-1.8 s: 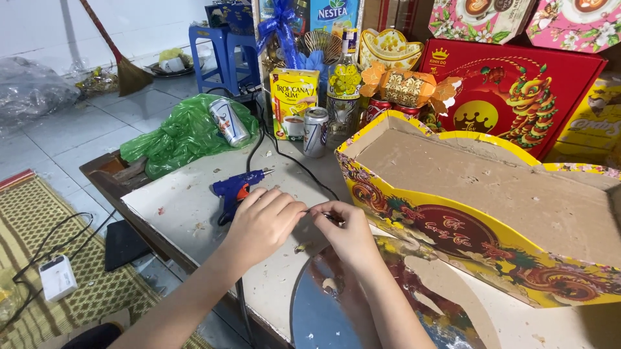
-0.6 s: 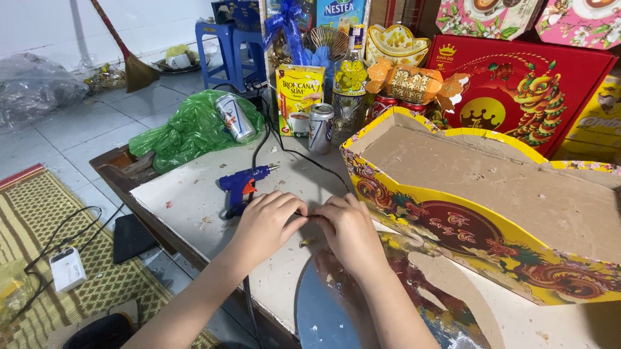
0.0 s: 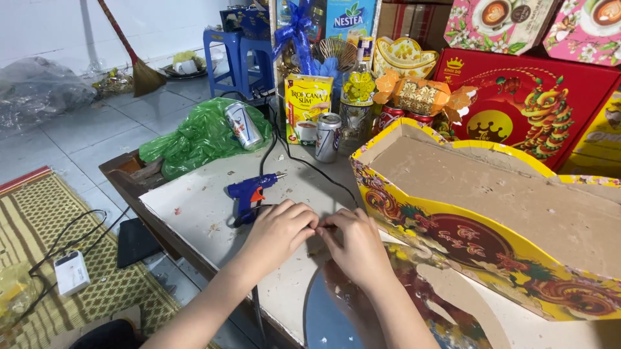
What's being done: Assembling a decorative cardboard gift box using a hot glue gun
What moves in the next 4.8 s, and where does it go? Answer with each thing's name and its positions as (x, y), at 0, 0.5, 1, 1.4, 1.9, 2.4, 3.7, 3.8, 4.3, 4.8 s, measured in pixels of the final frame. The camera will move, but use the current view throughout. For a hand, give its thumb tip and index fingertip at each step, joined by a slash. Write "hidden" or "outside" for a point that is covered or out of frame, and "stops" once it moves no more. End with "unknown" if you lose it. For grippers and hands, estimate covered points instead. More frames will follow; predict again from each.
left hand: (313, 231)/(310, 230) (310, 222)/(310, 213) (303, 217)/(304, 213) (305, 219)/(304, 215) (307, 224)/(308, 218) (310, 227)/(315, 220) (310, 226)/(309, 221) (309, 225)/(309, 220) (306, 223)/(306, 219) (304, 220)/(306, 219)
right hand: (320, 233)/(320, 228) (327, 219)/(324, 219) (322, 228)/(318, 221) (322, 231)/(325, 227) (319, 234)/(325, 229) (319, 233)/(325, 227) (326, 232)/(328, 229) (325, 231)/(328, 227) (328, 227)/(328, 222) (321, 224)/(323, 221)

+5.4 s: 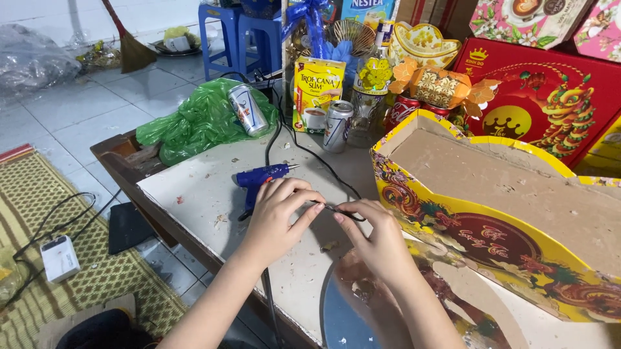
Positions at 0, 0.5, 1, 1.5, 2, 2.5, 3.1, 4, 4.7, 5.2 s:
black glue gun power cord: (330, 207) (331, 217) (329, 220) (330, 224) (329, 219) (329, 218) (334, 221) (333, 216) (338, 214) (340, 213)
left hand: (319, 205)/(322, 202) (327, 216)/(325, 211) (321, 221)/(322, 218) (322, 225)/(319, 226) (324, 221)/(318, 224) (324, 219)/(320, 220) (333, 227)/(327, 226) (332, 226)/(325, 224) (328, 223)/(323, 223) (330, 216)/(332, 221)
right hand: (337, 217)/(336, 210) (336, 222)/(332, 217) (338, 227)/(336, 225) (336, 233)/(333, 225) (335, 223)/(329, 220) (337, 221)/(329, 217) (336, 220)/(333, 224) (335, 215)/(332, 226) (345, 206)/(341, 218) (347, 204)/(343, 216)

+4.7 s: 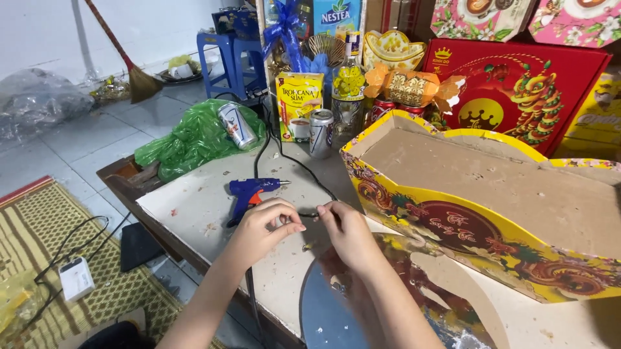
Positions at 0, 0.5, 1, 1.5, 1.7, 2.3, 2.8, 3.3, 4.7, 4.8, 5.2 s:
left hand: (302, 223)/(297, 224) (301, 216)/(305, 221) (302, 218)/(302, 215) (301, 220)/(300, 217) (302, 225)/(301, 220) (303, 230)/(300, 226) (306, 229)/(302, 226) (307, 227)/(301, 223) (309, 219)/(309, 204) (307, 217)/(309, 208) (303, 212)/(301, 211)
right hand: (319, 206)/(318, 219) (319, 205)/(319, 216) (310, 211)/(310, 219) (313, 216)/(309, 219) (313, 222)/(310, 221) (311, 224)/(310, 224) (313, 219)/(313, 227) (309, 216)/(311, 223) (323, 209)/(319, 210) (317, 208)/(313, 208) (314, 212)/(311, 210)

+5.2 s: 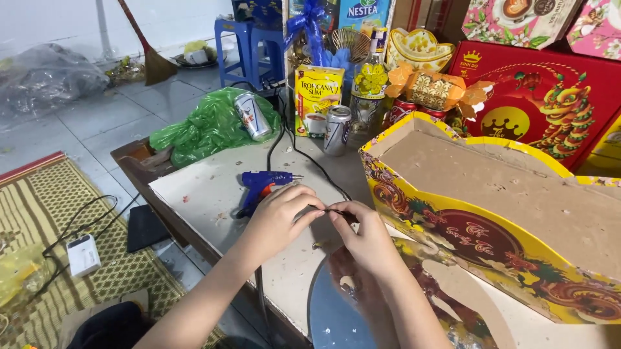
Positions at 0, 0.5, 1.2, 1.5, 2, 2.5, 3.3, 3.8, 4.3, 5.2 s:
black glue gun power cord: (327, 210) (325, 215) (324, 216) (324, 216) (352, 197) (327, 206) (327, 217) stops
left hand: (320, 211)/(319, 209) (318, 218)/(317, 216) (322, 222)/(317, 217) (322, 224)/(316, 218) (314, 238)/(308, 234) (316, 225)/(315, 221) (318, 221)/(322, 220) (322, 220)/(317, 225) (310, 229)/(320, 225) (318, 226)/(325, 220)
right hand: (332, 212)/(328, 209) (331, 217)/(324, 212) (327, 219)/(323, 218) (327, 218)/(325, 218) (361, 198)/(363, 195) (332, 210)/(329, 205) (339, 219)/(336, 209) (332, 219)/(337, 215) (339, 229)/(341, 220) (338, 223)/(339, 221)

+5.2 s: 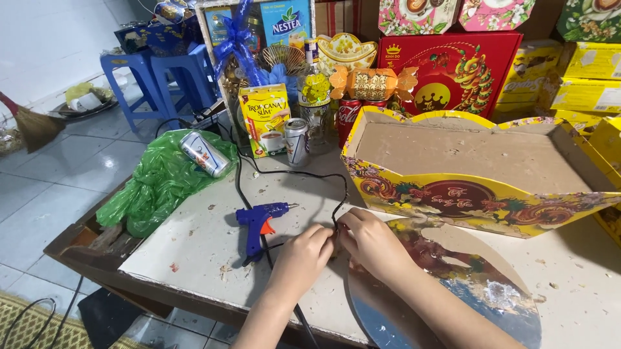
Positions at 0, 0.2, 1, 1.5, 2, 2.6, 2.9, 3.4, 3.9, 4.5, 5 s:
black glue gun power cord: (336, 226) (336, 226) (336, 221) (338, 222) (340, 225) (341, 221) (330, 214) (335, 219) (338, 221) (335, 221) (337, 225)
left hand: (329, 240)/(332, 233) (329, 240)/(333, 232) (330, 235)/(331, 229) (332, 234)/(334, 226) (329, 240)/(333, 232) (334, 237)/(332, 232) (323, 225)/(323, 216) (328, 228)/(328, 221) (331, 235)/(329, 232) (330, 232)/(330, 226) (328, 239)/(332, 234)
right hand: (345, 230)/(345, 229) (344, 229)/(342, 226) (373, 208)/(367, 201) (337, 221)/(337, 228) (350, 228)/(353, 237) (365, 210)/(363, 217) (336, 223)/(366, 239) (338, 219)/(335, 225) (344, 222)/(340, 232) (339, 219)/(333, 224) (348, 229)/(355, 241)

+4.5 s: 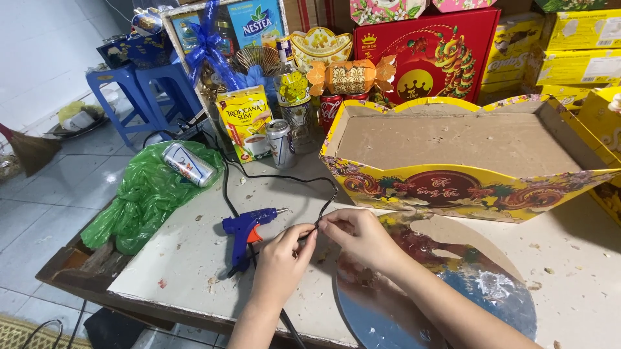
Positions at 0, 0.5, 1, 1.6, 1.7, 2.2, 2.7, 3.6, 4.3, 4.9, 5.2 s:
black glue gun power cord: (317, 225) (321, 229) (323, 233) (319, 226) (320, 227) (324, 237) (323, 235) (313, 218) (313, 230) stops
left hand: (313, 237)/(313, 231) (313, 244)/(317, 238) (314, 248)/(318, 242) (312, 240)/(311, 238) (313, 240)/(312, 238) (317, 251)/(318, 246) (316, 247)/(318, 242) (305, 233)/(308, 219) (311, 238)/(305, 233) (314, 246)/(308, 245) (312, 242)/(310, 240)
right hand: (321, 223)/(317, 228) (332, 232)/(340, 244) (334, 235)/(338, 240) (327, 222)/(324, 228) (322, 225)/(323, 233) (336, 237)/(342, 248) (332, 236)/(343, 242) (326, 221)/(323, 217) (319, 231)/(316, 230) (313, 244)/(311, 242) (313, 237)/(312, 238)

